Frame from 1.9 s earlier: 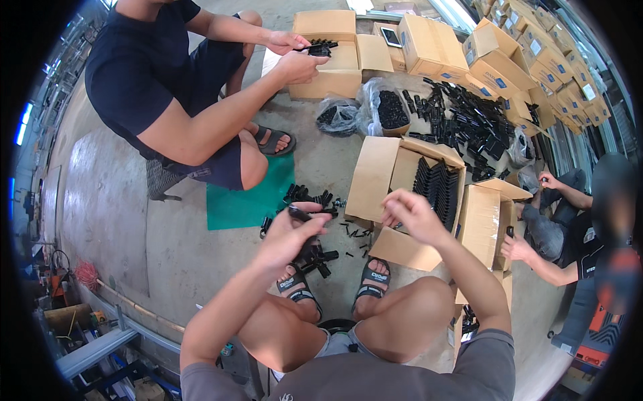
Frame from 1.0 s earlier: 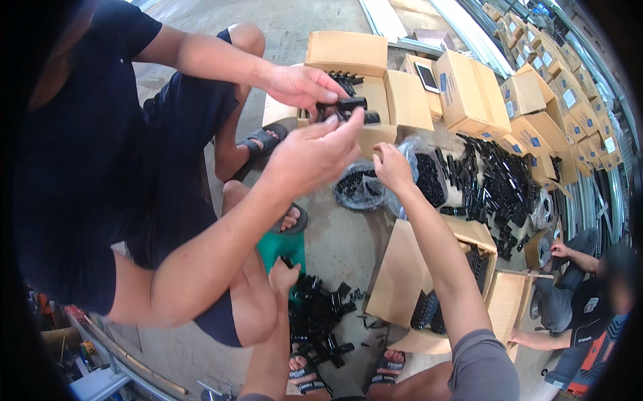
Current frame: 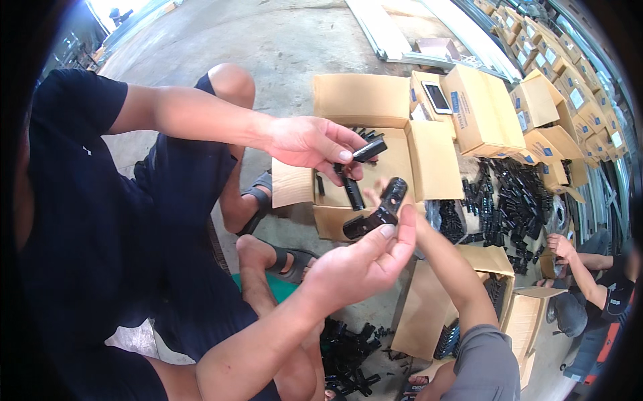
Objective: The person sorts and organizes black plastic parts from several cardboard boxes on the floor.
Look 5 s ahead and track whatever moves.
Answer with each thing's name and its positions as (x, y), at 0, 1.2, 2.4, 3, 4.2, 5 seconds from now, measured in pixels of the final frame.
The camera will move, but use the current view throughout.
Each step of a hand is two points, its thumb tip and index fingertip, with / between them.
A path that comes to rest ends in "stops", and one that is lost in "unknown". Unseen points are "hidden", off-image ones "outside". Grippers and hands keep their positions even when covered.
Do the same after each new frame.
black metal pipe joint piece: hidden (303, 304) outside outside outside outside
black metal angled clamp half: hidden (442, 207) hidden (509, 367) outside outside
left hand: (373, 227)/(391, 211) (320, 303)/(307, 306) outside outside outside outside
right hand: (376, 199)/(384, 181) (453, 226)/(456, 210) (464, 342)/(475, 334) (496, 381)/(495, 381) outside outside

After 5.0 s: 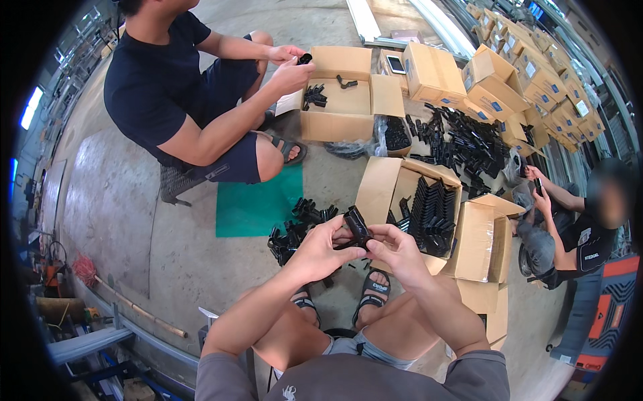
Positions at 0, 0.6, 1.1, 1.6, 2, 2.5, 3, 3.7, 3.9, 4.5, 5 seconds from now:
black metal pipe joint piece: (355, 225) (360, 233) (357, 246) (342, 225) (340, 226) (320, 217) (266, 199) (278, 189) (286, 193) (309, 219) (312, 229)
black metal angled clamp half: (364, 239) (352, 247) (342, 253) (368, 231) (366, 235) (349, 225) (302, 198) (309, 185) (320, 192) (348, 225) (355, 230)
left hand: (362, 253)/(364, 228) (356, 257)/(359, 225) (348, 263)/(345, 218) (361, 246)/(357, 225) (358, 249)/(354, 227) (341, 237)/(333, 218) (286, 209)/(290, 198) (289, 196)/(302, 192) (299, 202)/(310, 196) (339, 245)/(330, 217) (345, 253)/(333, 220)
right hand: (369, 241)/(367, 229) (365, 245)/(365, 226) (361, 251)/(361, 234) (372, 236)/(371, 220) (373, 239)/(367, 224) (361, 224)/(353, 209) (354, 267)/(354, 263) (321, 216)/(326, 205) (326, 220)/(331, 211) (339, 241)/(344, 231) (349, 244)/(351, 227)

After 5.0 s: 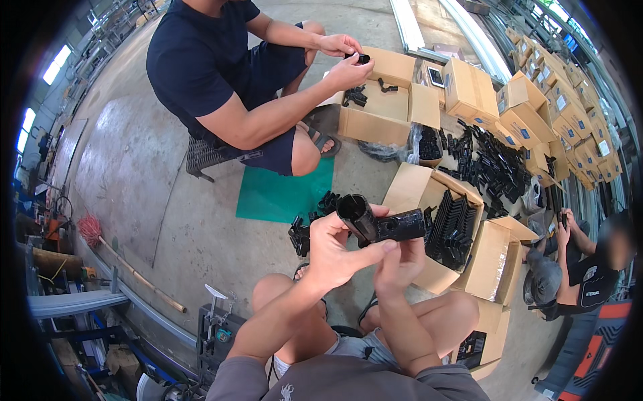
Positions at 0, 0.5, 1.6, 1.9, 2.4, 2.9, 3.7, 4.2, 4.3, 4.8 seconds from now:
black metal pipe joint piece: (358, 219) (364, 225) (365, 233) (354, 223) (379, 224) (371, 241) (383, 235) (383, 227) (383, 225) (389, 233)
black metal angled clamp half: (400, 226) (405, 230) (388, 229) (385, 223) (395, 222) (387, 243) (391, 237) (388, 223) (387, 220) (398, 226)
left hand: (388, 246)/(381, 213) (392, 250)/(387, 215) (380, 243)/(386, 212) (381, 242)/(376, 214) (388, 239)/(380, 209) (377, 251)/(368, 221) (379, 245)/(379, 228) (378, 235)/(382, 224) (377, 234)/(382, 222) (382, 237)/(383, 219)
right hand: (390, 239)/(394, 223) (397, 239)/(397, 222) (403, 222)/(387, 230) (398, 226)/(383, 235) (403, 230)/(393, 240) (391, 245)/(381, 252) (389, 252)/(400, 235) (390, 246)/(402, 229) (391, 243)/(404, 227) (388, 254)/(397, 241)

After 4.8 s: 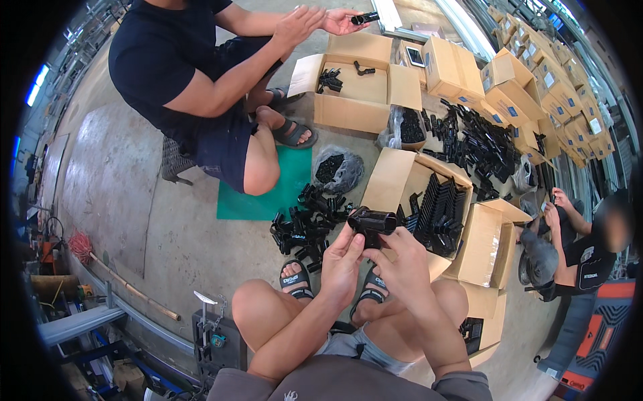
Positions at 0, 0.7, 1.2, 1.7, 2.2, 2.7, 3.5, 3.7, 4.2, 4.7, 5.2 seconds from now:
black metal pipe joint piece: (369, 230) (373, 229) (369, 231) (372, 232) (371, 232) (373, 231) (369, 229) (369, 229) (371, 229) (366, 231) (303, 230)
black metal angled clamp half: (378, 222) (383, 217) (375, 217) (380, 217) (380, 218) (383, 216) (377, 215) (377, 216) (380, 215) (372, 220) (298, 208)
left hand: (362, 235)/(362, 215) (365, 234)/(371, 218) (362, 233)/(369, 217) (362, 233)/(370, 218) (363, 234)/(371, 222) (366, 235)/(374, 224) (361, 234)/(371, 221) (362, 235)/(372, 221) (363, 236)/(373, 224) (358, 232)/(370, 222) (288, 233)/(297, 209)
right hand: (369, 253)/(378, 238) (376, 249)/(384, 230) (374, 254)/(382, 232) (376, 252)/(384, 231) (374, 252)/(383, 233) (378, 251)/(385, 231) (375, 251)/(382, 230) (376, 250)/(382, 230) (377, 251)/(385, 230) (370, 251)/(379, 230) (403, 213)/(398, 210)

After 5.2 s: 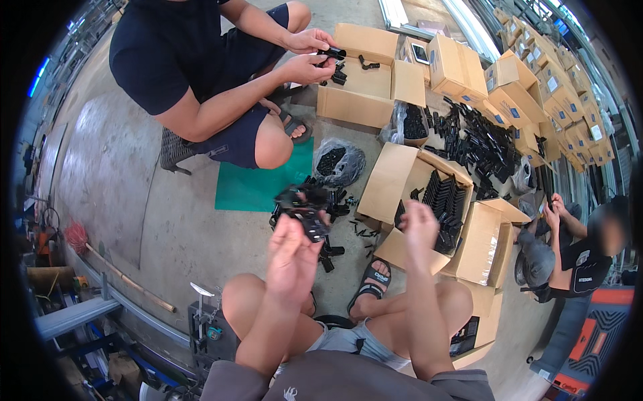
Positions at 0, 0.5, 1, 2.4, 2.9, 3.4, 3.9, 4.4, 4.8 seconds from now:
black metal pipe joint piece: (309, 223) (287, 233) (286, 219) (382, 213) (390, 209) (379, 211) (378, 208) (367, 200) (363, 199)
black metal angled clamp half: (304, 199) (280, 212) (277, 197) (404, 201) (415, 197) (403, 197) (403, 196) (390, 184) (385, 185)
left hand: (294, 226)/(303, 200) (271, 232)/(284, 220) (272, 221)/(280, 220) (383, 218)/(371, 205) (392, 209)/(396, 206) (377, 207)/(382, 203) (377, 209)/(380, 201) (366, 197)/(376, 196) (360, 198)/(367, 194)
right hand: (406, 208)/(401, 205) (351, 210)/(352, 210) (355, 206)/(355, 204) (396, 200)/(382, 206) (414, 193)/(389, 187) (406, 197)/(392, 204) (407, 201)/(391, 201) (420, 207)/(409, 193) (391, 207)/(390, 196)

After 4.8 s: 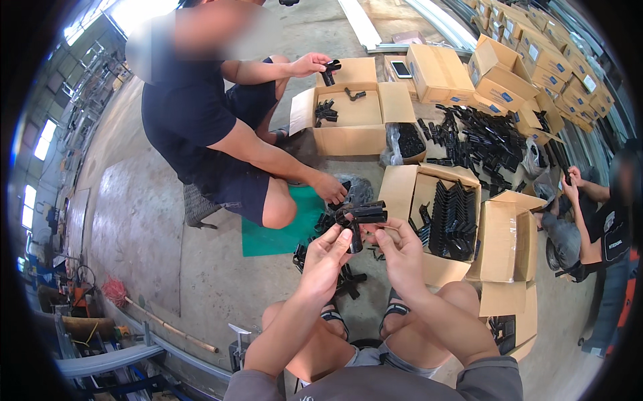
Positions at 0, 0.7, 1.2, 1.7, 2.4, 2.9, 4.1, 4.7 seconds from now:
black metal pipe joint piece: (353, 230) (337, 224) (330, 225) (349, 231) (354, 233) (327, 230) (339, 235) (338, 229)
black metal angled clamp half: (370, 213) (353, 218) (348, 218) (369, 220) (372, 220) (348, 223) (359, 222) (359, 217)
left hand: (348, 229)/(357, 224) (340, 240)/(347, 236) (337, 236)/(344, 231) (351, 242)/(353, 226) (355, 240)/(355, 222) (339, 245)/(343, 243) (342, 244)/(347, 231) (342, 243)/(343, 225)
right hand: (379, 231)/(377, 221) (348, 238)/(350, 231) (347, 238)/(346, 232) (361, 239)/(361, 233) (366, 237)/(366, 233) (347, 238)/(346, 236) (353, 239)/(357, 239) (354, 239)/(353, 233)

